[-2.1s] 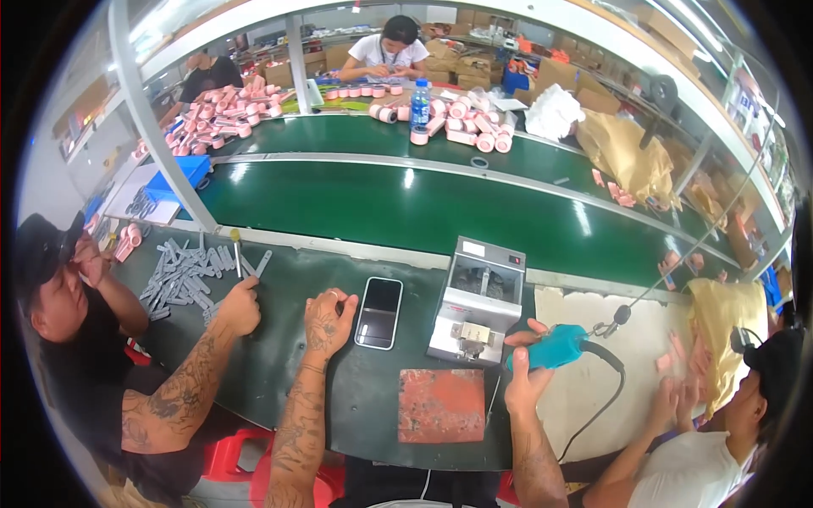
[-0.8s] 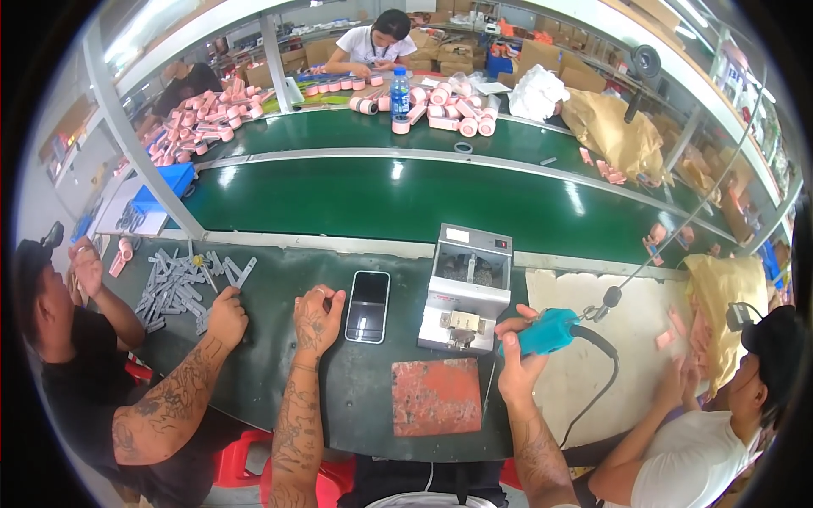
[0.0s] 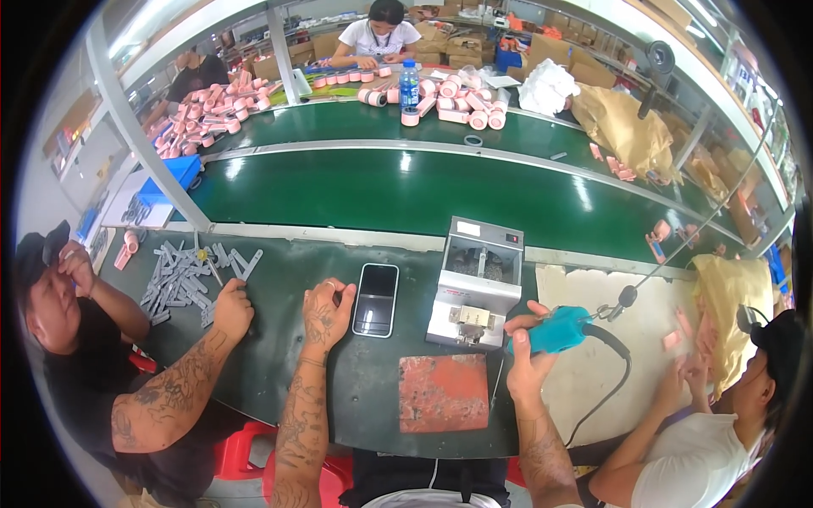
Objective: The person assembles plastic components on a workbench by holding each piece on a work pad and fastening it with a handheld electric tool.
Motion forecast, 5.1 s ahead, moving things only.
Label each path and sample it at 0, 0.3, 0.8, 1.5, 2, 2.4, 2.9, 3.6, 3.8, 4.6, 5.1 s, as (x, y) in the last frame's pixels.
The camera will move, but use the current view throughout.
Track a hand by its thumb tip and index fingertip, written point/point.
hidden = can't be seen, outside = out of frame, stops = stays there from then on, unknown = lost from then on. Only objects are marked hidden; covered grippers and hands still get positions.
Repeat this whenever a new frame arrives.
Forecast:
left hand: (352, 288)/(343, 296) (352, 289)/(342, 296) (355, 288)/(348, 294) (357, 286)/(349, 292) (356, 286)/(349, 292) (357, 285)/(351, 292) (341, 280)/(331, 299) (343, 283)/(327, 304) (350, 283)/(333, 303) (355, 279)/(345, 297) (353, 281)/(345, 299)
right hand: (517, 328)/(531, 303) (517, 328)/(529, 304) (522, 324)/(537, 301) (530, 324)/(547, 297) (540, 329)/(550, 295) (535, 331)/(548, 295) (573, 375)/(549, 307) (576, 332)/(528, 311) (589, 346)/(549, 308) (530, 333)/(543, 307) (532, 325)/(545, 302)

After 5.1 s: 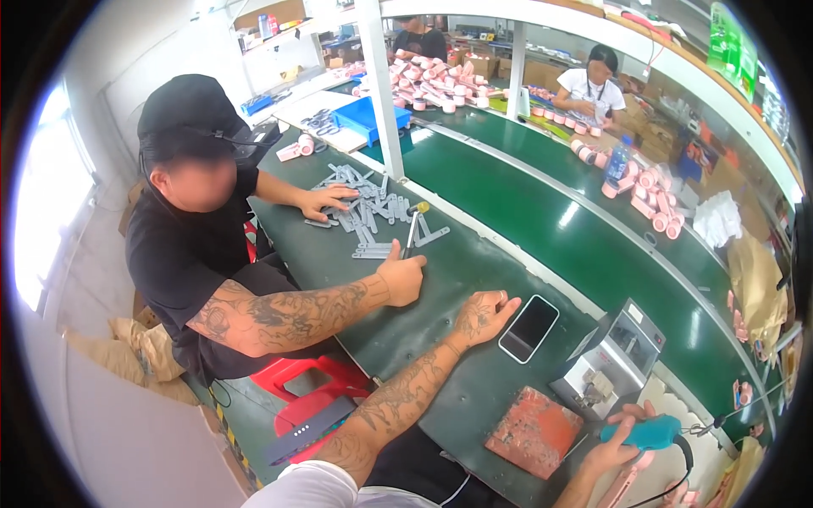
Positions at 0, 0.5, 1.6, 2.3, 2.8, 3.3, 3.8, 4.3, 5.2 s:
teal electric screwdriver: (645, 433) (644, 441) (632, 437) (644, 429) (637, 434) (609, 495) outside (644, 503) (643, 399)
pink handheld fan body: (624, 480) (624, 480) (624, 480) (624, 480) (624, 480) (624, 480) (640, 459) (574, 447) (566, 436)
left hand: (516, 301)/(498, 313) (518, 301)/(501, 312) (502, 295)/(485, 305) (511, 301)/(497, 309) (508, 295)/(493, 306) (598, 435)/(595, 427) (625, 478)/(620, 466) (554, 449)/(561, 436) (558, 446)/(567, 422)
right hand: (630, 415)/(645, 403) (627, 422)/(645, 409) (614, 417)/(634, 405) (627, 413)/(644, 400) (629, 431)/(625, 417) (587, 492)/(608, 472) outside outside/(630, 477) (628, 390)/(619, 382)

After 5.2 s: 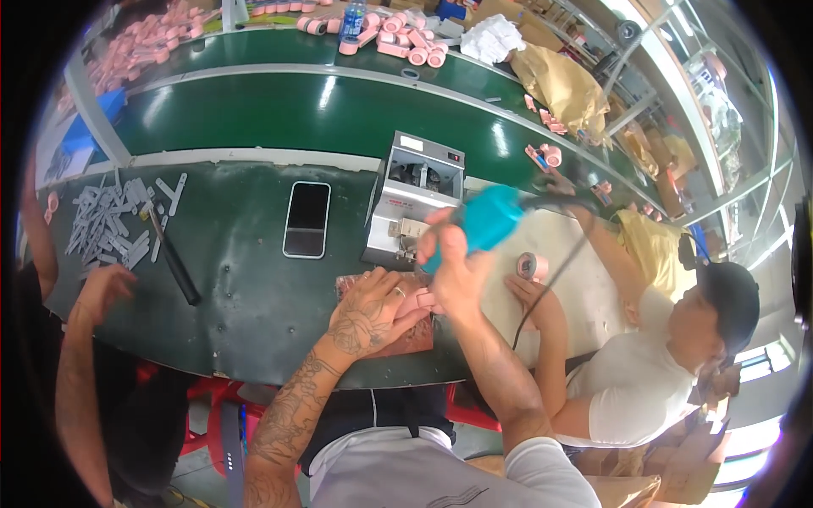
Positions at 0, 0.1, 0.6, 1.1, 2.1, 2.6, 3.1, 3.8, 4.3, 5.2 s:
teal electric screwdriver: (478, 226) (505, 240) (489, 250) (481, 243) (512, 273) (501, 273) (579, 253) (525, 238) (522, 241) (519, 245)
pink handheld fan body: (422, 300) (431, 301) (427, 304) (421, 301) (427, 300) (418, 298) (395, 292) (140, 318) stops
left hand: (421, 312)/(413, 285) (422, 313)/(413, 287) (424, 313)/(409, 295) (421, 313)/(409, 292) (414, 315)/(416, 293) (411, 311)/(411, 292) (374, 309)/(380, 289) (424, 362)/(418, 297) (410, 362)/(415, 309) (294, 190)/(292, 192)
right hand: (451, 226)/(438, 221) (465, 241)/(452, 232) (462, 251)/(449, 249) (451, 244)/(443, 241) (485, 277)/(465, 259) (471, 277)/(458, 275) (586, 240)/(558, 219) (512, 227)/(504, 222) (506, 232)/(499, 223) (505, 238)/(498, 224)

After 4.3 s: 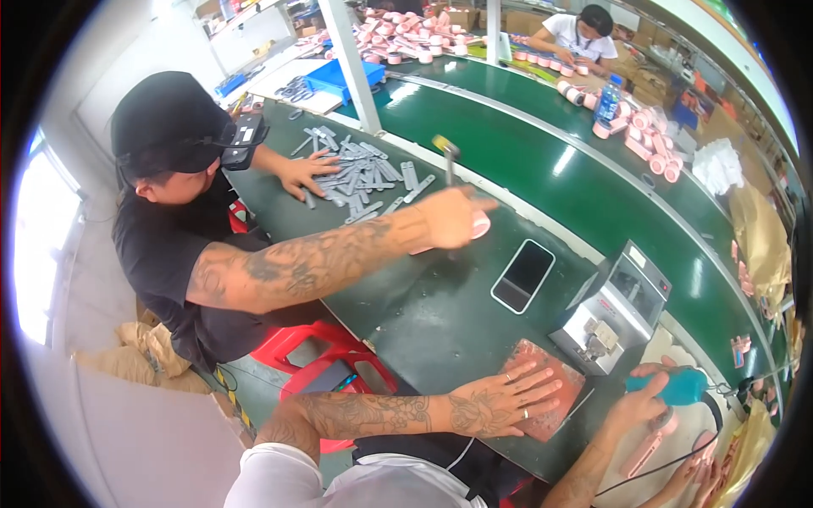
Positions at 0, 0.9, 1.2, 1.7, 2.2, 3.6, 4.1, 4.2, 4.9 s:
teal electric screwdriver: (672, 386) (668, 389) (664, 383) (663, 378) (655, 378) (608, 502) (625, 498) (632, 503) (659, 343)
pink handheld fan body: (652, 441) (652, 441) (652, 441) (652, 441) (652, 441) (662, 438) (652, 421) (632, 426) (572, 403)
left hand: (521, 438)/(559, 398) (520, 242)/(517, 243) (509, 246)/(502, 242) (514, 252)/(506, 246) (507, 248)/(494, 250) (640, 466)/(642, 446) (625, 438)/(636, 425) (606, 436)/(613, 428) (558, 415)/(565, 390)
right hand: (666, 371)/(664, 360) (662, 377)/(662, 361) (657, 372)/(660, 357) (653, 365)/(656, 352) (642, 365)/(649, 352) (585, 492)/(609, 468) (613, 495)/(627, 473) (622, 501)/(629, 476) (639, 333)/(633, 323)

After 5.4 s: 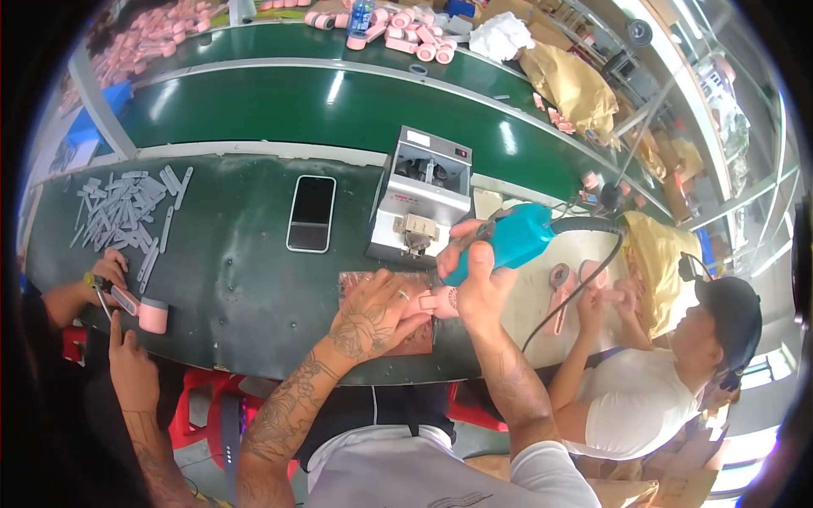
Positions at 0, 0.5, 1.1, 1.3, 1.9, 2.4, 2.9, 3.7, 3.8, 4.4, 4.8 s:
teal electric screwdriver: (508, 240) (497, 252) (496, 221) (472, 213) (513, 278) (509, 280) (556, 341) (514, 226) (513, 234) (500, 238) (504, 237)
pink handheld fan body: (429, 304) (428, 308) (428, 305) (426, 309) (427, 303) (429, 303) (269, 252) (131, 309) stops
left hand: (423, 319)/(416, 290) (423, 322)/(410, 300) (422, 320)/(409, 295) (419, 316)/(410, 295) (416, 316)/(416, 293) (425, 311)/(430, 297) (260, 272)/(263, 257) (267, 214)/(262, 210) (267, 213)/(262, 208) (270, 216)/(263, 233) (338, 211)/(319, 239)
right hand: (478, 243)/(457, 231) (461, 257)/(449, 247) (455, 219)/(443, 219) (441, 210)/(433, 204) (484, 283)/(463, 264) (485, 286)/(467, 281) (561, 346)/(526, 300) (498, 218)/(482, 220) (497, 228)/(481, 232) (478, 235)/(485, 216) (484, 233)/(486, 218)

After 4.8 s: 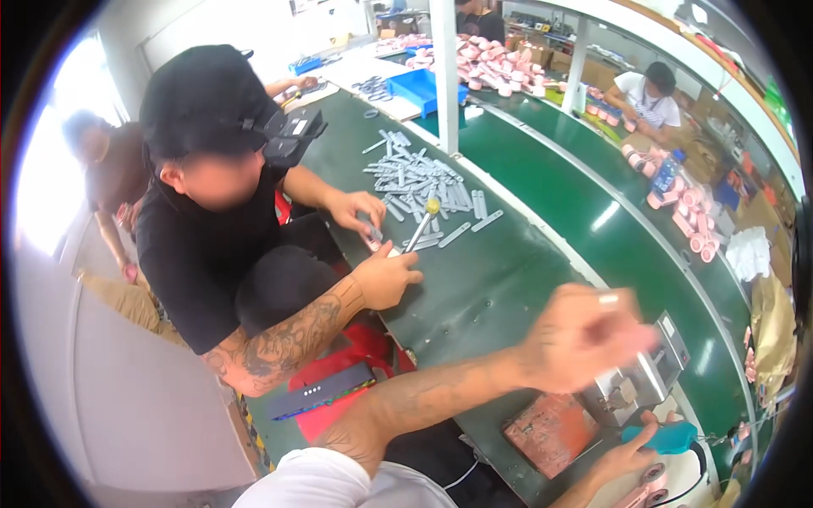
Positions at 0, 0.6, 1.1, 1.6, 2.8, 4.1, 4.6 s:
teal electric screwdriver: (663, 437) (660, 439) (663, 445) (666, 448) outside outside outside
pink handheld fan body: (645, 484) (645, 484) (645, 484) (645, 484) (645, 484) (645, 484) (627, 467)
left hand: (641, 349)/(615, 354) (536, 389)/(521, 386) (542, 292)/(526, 301) (488, 383)/(482, 380) (625, 479)/(618, 473) (632, 469)/(629, 455) (605, 477)/(608, 463)
right hand: (657, 424)/(664, 415) (650, 424)/(667, 415) (655, 430)/(669, 421) (659, 431)/(650, 426) outside outside outside

